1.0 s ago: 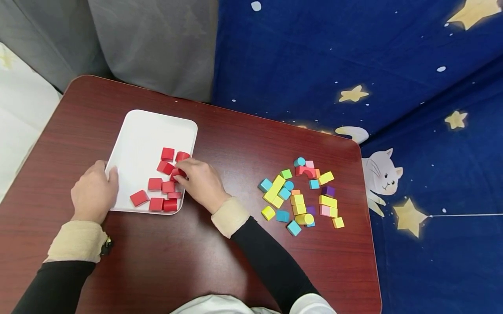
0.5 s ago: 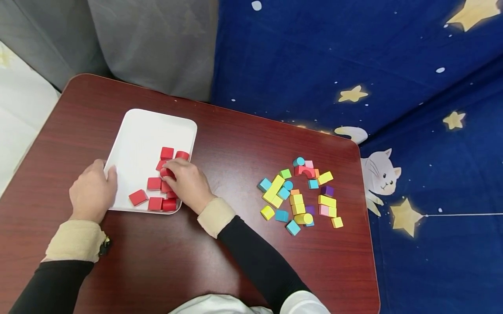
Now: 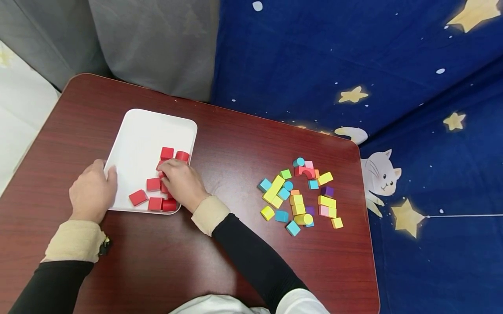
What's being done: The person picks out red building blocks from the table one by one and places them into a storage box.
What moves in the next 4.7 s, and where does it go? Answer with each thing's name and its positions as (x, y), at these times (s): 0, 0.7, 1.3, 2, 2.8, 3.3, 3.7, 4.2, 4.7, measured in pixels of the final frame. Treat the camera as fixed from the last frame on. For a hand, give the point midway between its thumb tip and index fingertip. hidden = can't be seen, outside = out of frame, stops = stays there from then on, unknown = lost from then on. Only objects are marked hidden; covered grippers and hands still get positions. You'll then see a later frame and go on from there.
red cube block: (154, 184) (152, 185) (148, 187) (146, 187) stops
right hand: (154, 174) (158, 178) (155, 178) (153, 178) (152, 181) (153, 188) (178, 186) (198, 195) (235, 186)

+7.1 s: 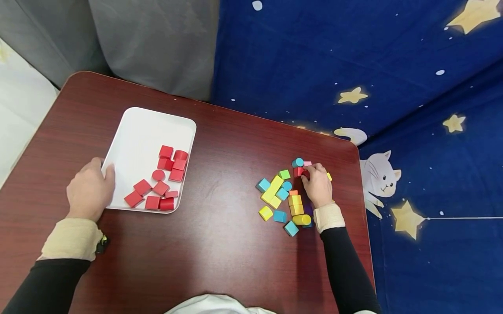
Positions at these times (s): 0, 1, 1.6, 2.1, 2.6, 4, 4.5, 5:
red arch block: (303, 171) (300, 177) (300, 174) (288, 166) (265, 165) (212, 160) (189, 148) (180, 141)
right hand: (299, 172) (296, 179) (296, 175) (284, 168) (261, 167) (206, 160) (185, 149) (176, 142)

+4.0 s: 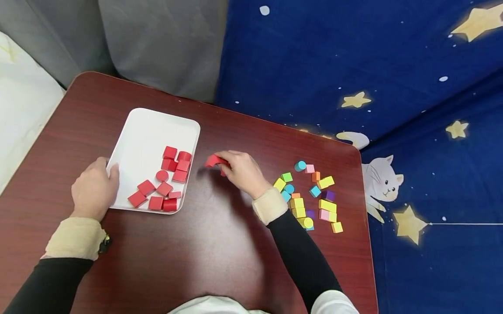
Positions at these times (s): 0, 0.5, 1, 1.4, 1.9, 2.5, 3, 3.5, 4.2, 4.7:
red arch block: (216, 161) (193, 150) (185, 143) (182, 142) (181, 139) (181, 142) stops
right hand: (210, 161) (189, 150) (180, 143) (177, 142) (179, 139) (180, 144) stops

